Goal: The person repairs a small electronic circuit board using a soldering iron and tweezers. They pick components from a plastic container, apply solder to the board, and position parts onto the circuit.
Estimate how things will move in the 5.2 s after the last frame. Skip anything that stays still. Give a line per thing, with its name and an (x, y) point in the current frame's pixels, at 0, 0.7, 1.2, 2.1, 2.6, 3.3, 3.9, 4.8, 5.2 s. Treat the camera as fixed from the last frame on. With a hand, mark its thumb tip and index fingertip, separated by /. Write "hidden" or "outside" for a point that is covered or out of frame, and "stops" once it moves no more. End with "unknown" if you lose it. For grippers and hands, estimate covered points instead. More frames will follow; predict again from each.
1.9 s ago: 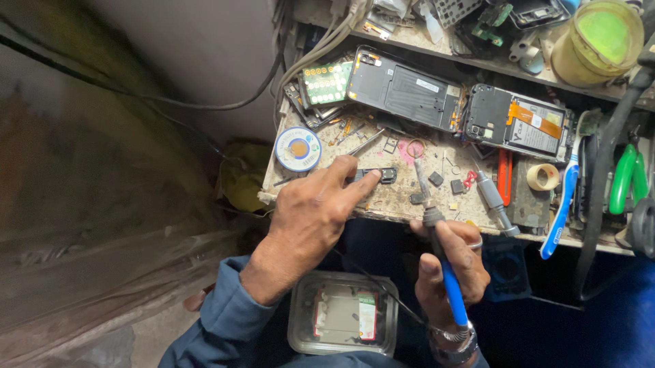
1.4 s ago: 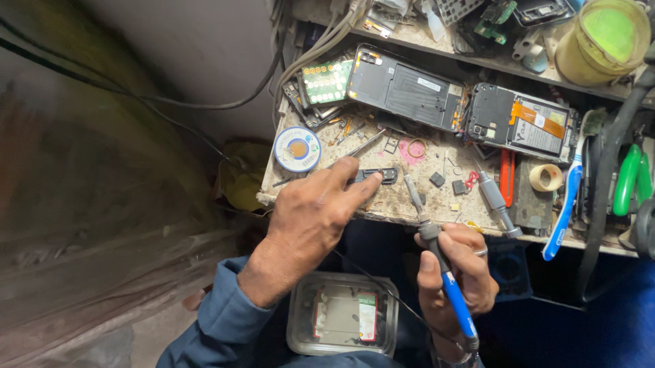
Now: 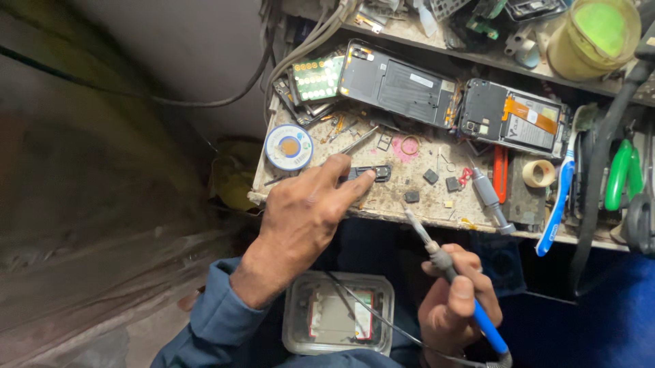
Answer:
blue-handled soldering iron: (454, 278) (476, 258) (471, 255) (471, 255) (470, 254) (462, 273) (453, 271) (453, 293) (466, 301)
black oblong phone speaker module: (368, 174) (370, 173) (369, 172) (369, 173) (369, 172) (368, 174) (368, 173) (383, 176) (381, 175)
left hand: (346, 193)/(368, 172) (348, 191)/(370, 173) (344, 192)/(369, 172) (346, 191)/(370, 172) (345, 191)/(370, 171) (346, 192)/(368, 172) (344, 193)/(367, 168) (368, 194)/(375, 169) (378, 178)/(377, 177)
right hand: (462, 284)/(451, 263) (467, 241)/(465, 247) (460, 236)/(457, 242) (460, 237)/(459, 241) (459, 237)/(458, 240) (455, 270)/(461, 251) (442, 268)/(452, 247) (431, 290)/(446, 274) (443, 295)/(460, 277)

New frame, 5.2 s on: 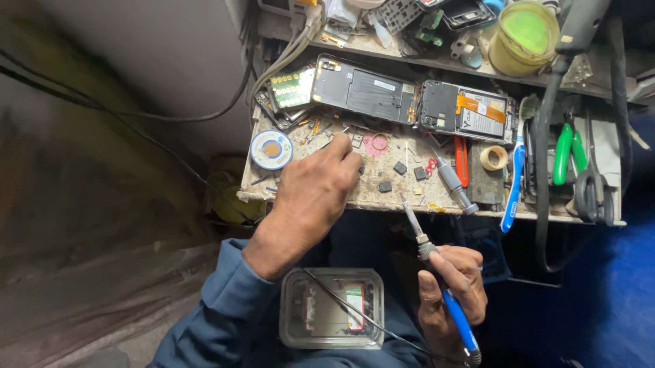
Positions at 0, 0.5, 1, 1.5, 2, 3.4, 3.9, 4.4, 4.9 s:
blue-handled soldering iron: (437, 274) (446, 268) (451, 253) (399, 266) (347, 271) (335, 278) (346, 277) (400, 282) (450, 287)
red utility knife: (462, 162) (462, 162) (462, 162) (462, 162) (462, 162) (471, 150) (523, 165) hidden hidden
left hand: (349, 171)/(348, 171) (362, 180)/(368, 159) (367, 194)/(363, 178) (395, 305)/(388, 272) (343, 294)/(362, 278) (339, 301)/(346, 281) (357, 301)/(365, 276) unknown
right hand: (417, 271)/(430, 253) (427, 266)/(441, 248) (435, 252)/(450, 235) (384, 280)/(392, 254) (471, 185)/(472, 173) (474, 169)/(487, 158) (551, 158)/(553, 136) unknown

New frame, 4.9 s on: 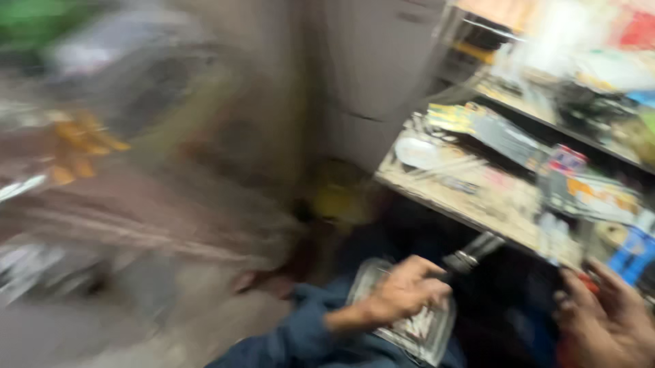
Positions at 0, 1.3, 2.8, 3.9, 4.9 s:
blue-handled soldering iron: (446, 272) (365, 245) (365, 244) (364, 245) (363, 255)
red utility knife: hidden (445, 204) (443, 210) (451, 202) (549, 154)
left hand: (442, 293)/(445, 280) (360, 251)/(370, 251) (360, 251)/(373, 250) (367, 256)/(365, 245) (359, 267)/(369, 256)

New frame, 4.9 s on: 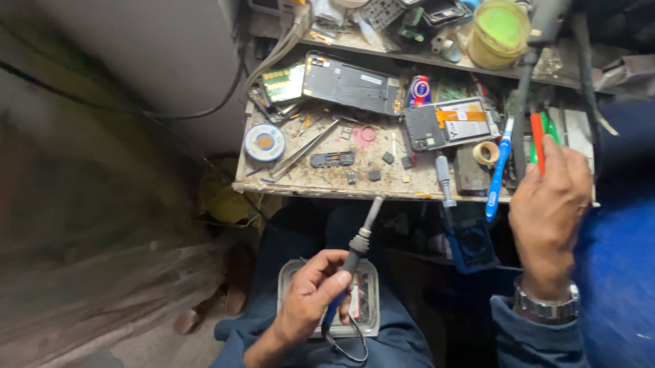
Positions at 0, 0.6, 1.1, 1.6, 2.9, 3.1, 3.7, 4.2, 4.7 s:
blue-handled soldering iron: (351, 262) (349, 261) (346, 254) (375, 236) (431, 209) (415, 213) (416, 204) (342, 200) (331, 200)
red utility knife: (539, 148) (552, 140) (533, 142) (527, 145) stops
metal tweezers: (304, 148) (304, 148) (304, 148) (304, 148) (285, 120) (261, 110) (263, 142) (262, 151) (270, 154)
blue and white solder spool: (264, 142) (264, 142) (264, 142) (264, 142) (264, 142) (264, 142) (270, 145) (272, 159) (276, 159)
left hand: (346, 276)/(357, 262) (349, 284)/(349, 260) (352, 279)/(344, 251) (382, 268)/(367, 235) (268, 141)/(268, 141) (245, 140)/(251, 129) (285, 163)/(257, 131) (290, 178)/(253, 142) (290, 176)/(262, 147)
right hand: (534, 169)/(547, 143) (545, 154)/(552, 141) (520, 164)/(535, 148) (372, 251)/(374, 228) (418, 222)/(434, 194) (405, 213)/(417, 195) (408, 197)/(418, 183) (332, 195)/(339, 178) (318, 196)/(322, 179)

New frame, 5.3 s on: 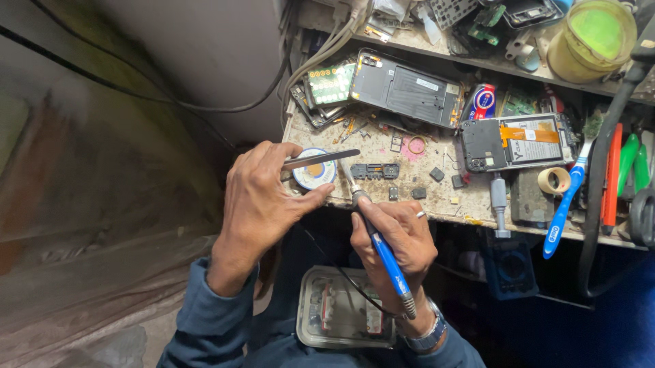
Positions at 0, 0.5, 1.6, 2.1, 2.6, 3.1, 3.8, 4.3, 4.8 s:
blue-handled soldering iron: (372, 225) (454, 252) (493, 276) (485, 261) stops
metal tweezers: (310, 160) (310, 159) (328, 191) (341, 201) stops
left hand: (329, 187)/(300, 154) (334, 185)/(295, 141) (368, 202)/(363, 183) (369, 203)/(366, 191) (370, 206)/(366, 191) unknown
right hand: (355, 216)/(362, 199) (436, 242)/(442, 229) (482, 266)/(485, 259) (479, 246)/(476, 246) stops

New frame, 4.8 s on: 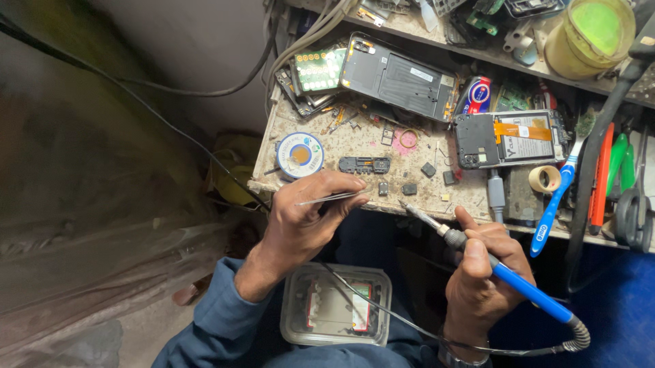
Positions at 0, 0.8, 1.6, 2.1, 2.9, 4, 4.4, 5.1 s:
blue-handled soldering iron: (478, 257) (477, 257) (479, 257) (478, 257) (472, 276) (395, 277) (372, 258) (370, 256)
red utility knife: (601, 175) (601, 175) (601, 175) (601, 175) (601, 175) outside (483, 228) (466, 232)
metal tweezers: (334, 197) (334, 198) (334, 199) (334, 198) (334, 246) (387, 285) (367, 252) (363, 257)
left hand: (363, 201)/(358, 187) (363, 203)/(359, 187) (363, 201)/(359, 188) (362, 202)/(358, 187) (368, 243)/(381, 234) (396, 292)/(390, 273) (371, 260)/(381, 263) (375, 265)/(369, 253)
right hand: (473, 241)/(468, 244) (473, 241)/(467, 244) (474, 240)/(469, 245) (474, 240)/(467, 245) (447, 261)/(468, 253) (645, 245)/outside (491, 255)/(500, 225) (498, 257)/(497, 225)

